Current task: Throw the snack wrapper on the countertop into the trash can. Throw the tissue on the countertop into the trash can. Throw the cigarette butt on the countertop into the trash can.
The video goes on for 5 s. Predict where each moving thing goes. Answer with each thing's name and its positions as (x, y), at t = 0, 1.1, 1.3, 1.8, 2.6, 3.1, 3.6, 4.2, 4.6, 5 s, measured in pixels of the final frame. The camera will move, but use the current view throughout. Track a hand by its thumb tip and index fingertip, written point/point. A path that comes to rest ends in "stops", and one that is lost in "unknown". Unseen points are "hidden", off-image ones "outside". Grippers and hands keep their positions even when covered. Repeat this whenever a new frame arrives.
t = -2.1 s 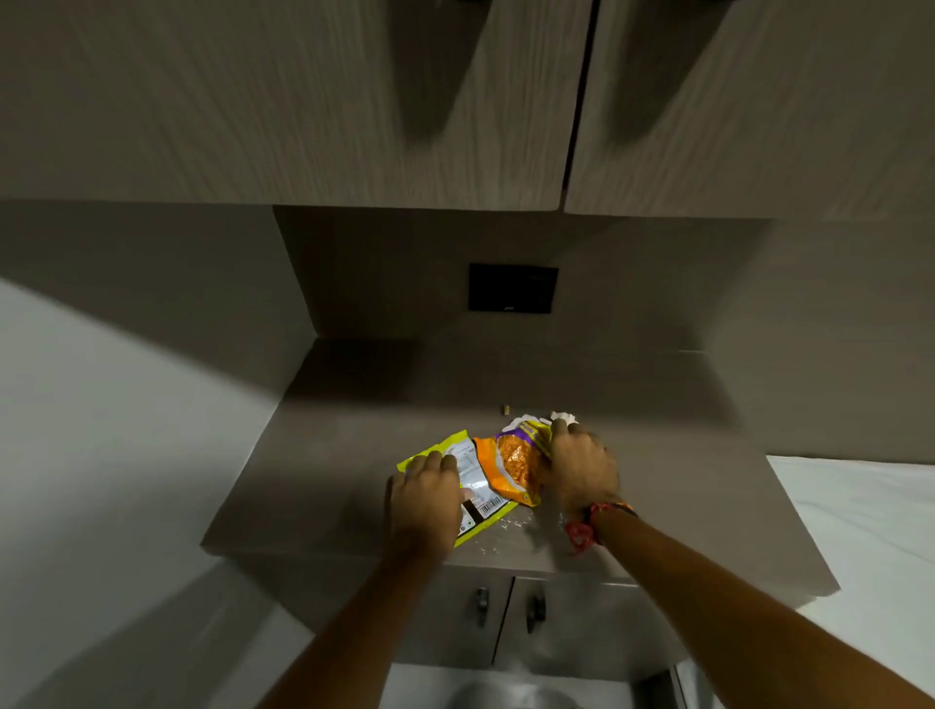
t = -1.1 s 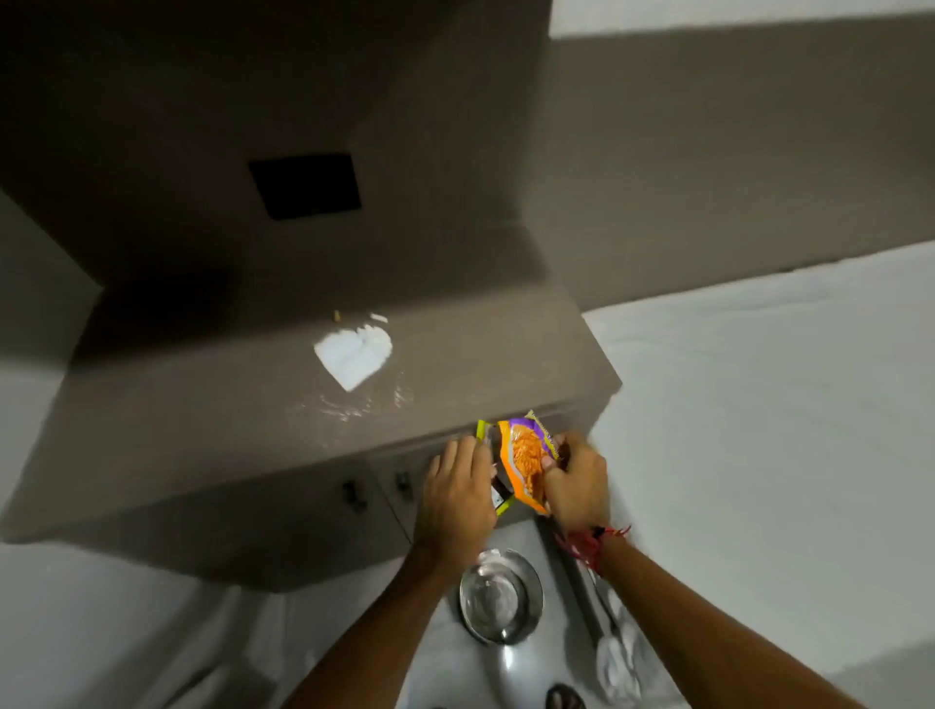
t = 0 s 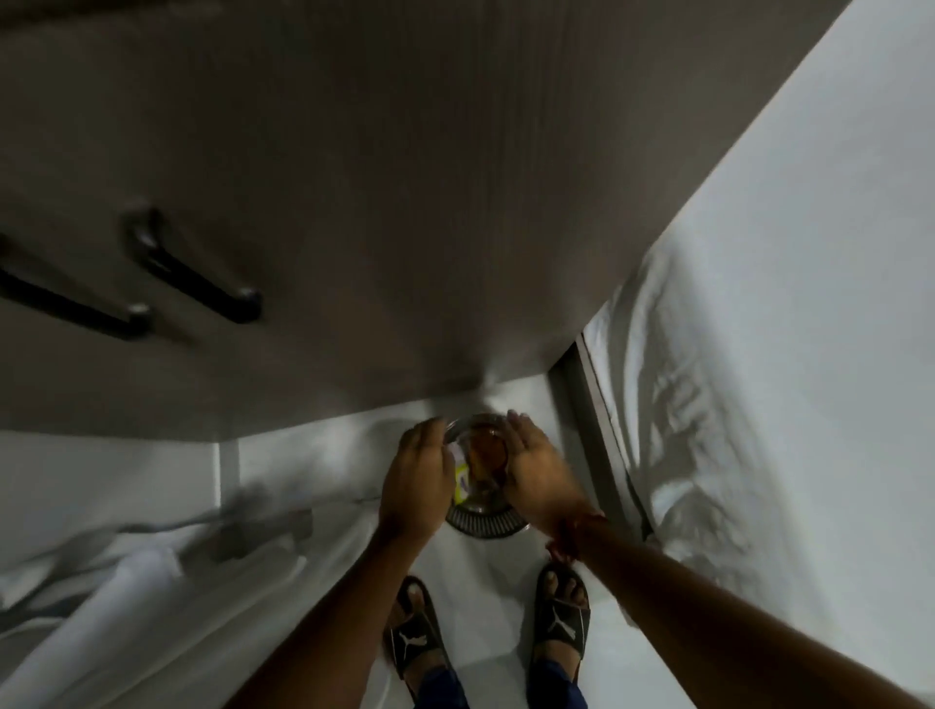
white tissue: hidden outside outside (452, 473) (428, 467) stops
orange cigarette butt: outside outside outside outside outside outside outside hidden (446, 399) hidden
white cigarette butt: outside outside outside outside outside outside outside hidden (487, 403) hidden
left hand: (445, 448)/(443, 422) outside outside (397, 498)/(418, 473) (392, 425)/(388, 393) unknown
right hand: (496, 487)/(502, 424) outside outside (501, 487)/(497, 465) (482, 431)/(464, 418) unknown

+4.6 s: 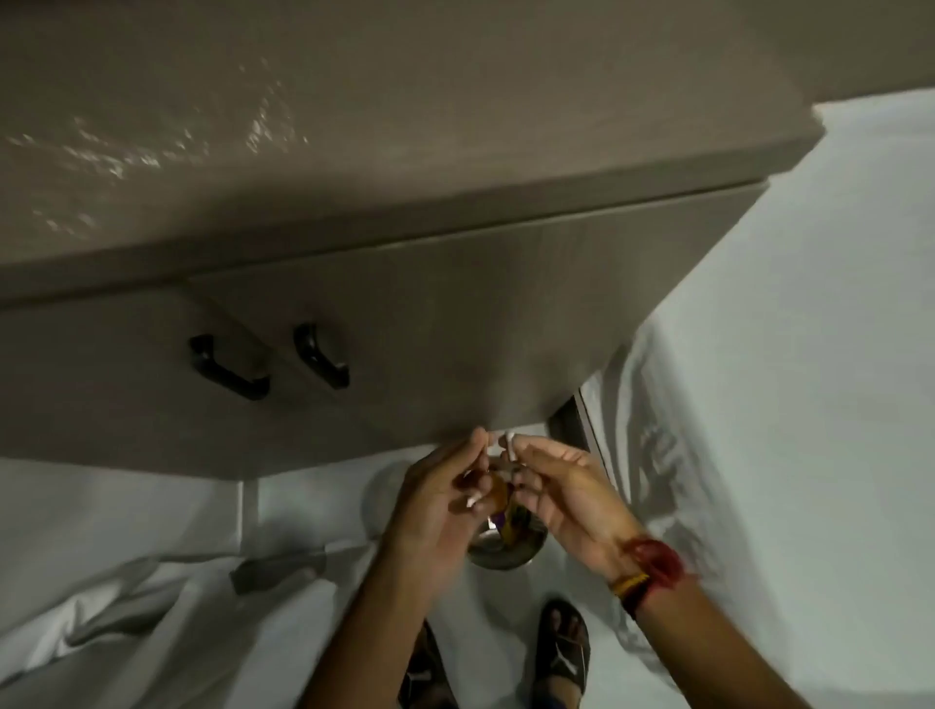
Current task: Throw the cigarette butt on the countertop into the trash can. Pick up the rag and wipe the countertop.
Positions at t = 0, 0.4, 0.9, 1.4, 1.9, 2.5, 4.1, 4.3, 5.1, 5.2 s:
green rag: hidden hidden hidden outside outside (324, 572) hidden outside outside outside
metal mesh trash can: (505, 526) (505, 526) (505, 526) (505, 526) (505, 526) (489, 515) hidden (446, 470) (413, 440) (413, 443)
left hand: (487, 442)/(494, 452) (475, 495)/(481, 503) (414, 477)/(416, 481) outside outside (293, 546)/(333, 513) unknown

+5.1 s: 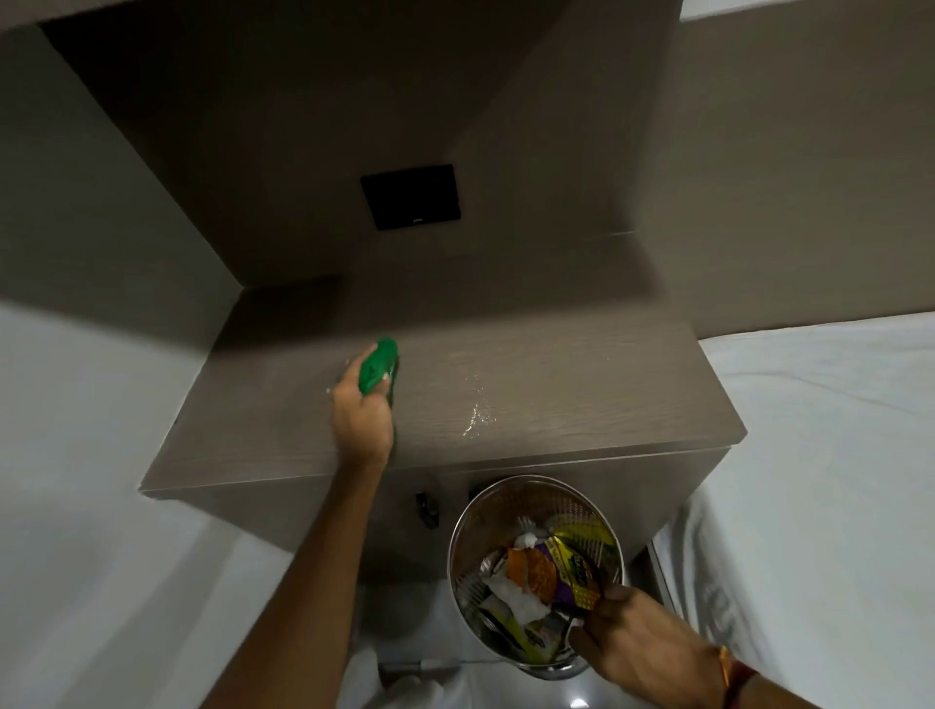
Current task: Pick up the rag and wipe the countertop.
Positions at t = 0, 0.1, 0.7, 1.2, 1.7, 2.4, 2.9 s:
green rag: (380, 368) (396, 380) (478, 405) (542, 540) (544, 572) (486, 682) (467, 648)
metal mesh trash can: (535, 573) (535, 575) (533, 575) (544, 580) (552, 599) (569, 624) (548, 623)
left hand: (383, 383)/(372, 355) (416, 393)/(406, 361) (476, 431)/(500, 401) (527, 556)/(555, 519) (524, 581)/(554, 542) (470, 688)/(472, 673) (473, 663)/(459, 640)
right hand: (585, 646)/(589, 642) (586, 648)/(591, 644) (593, 646)/(586, 639) (598, 655)/(591, 647) (611, 681)/(597, 667) (580, 680)/(582, 680) (490, 660)/(482, 656)

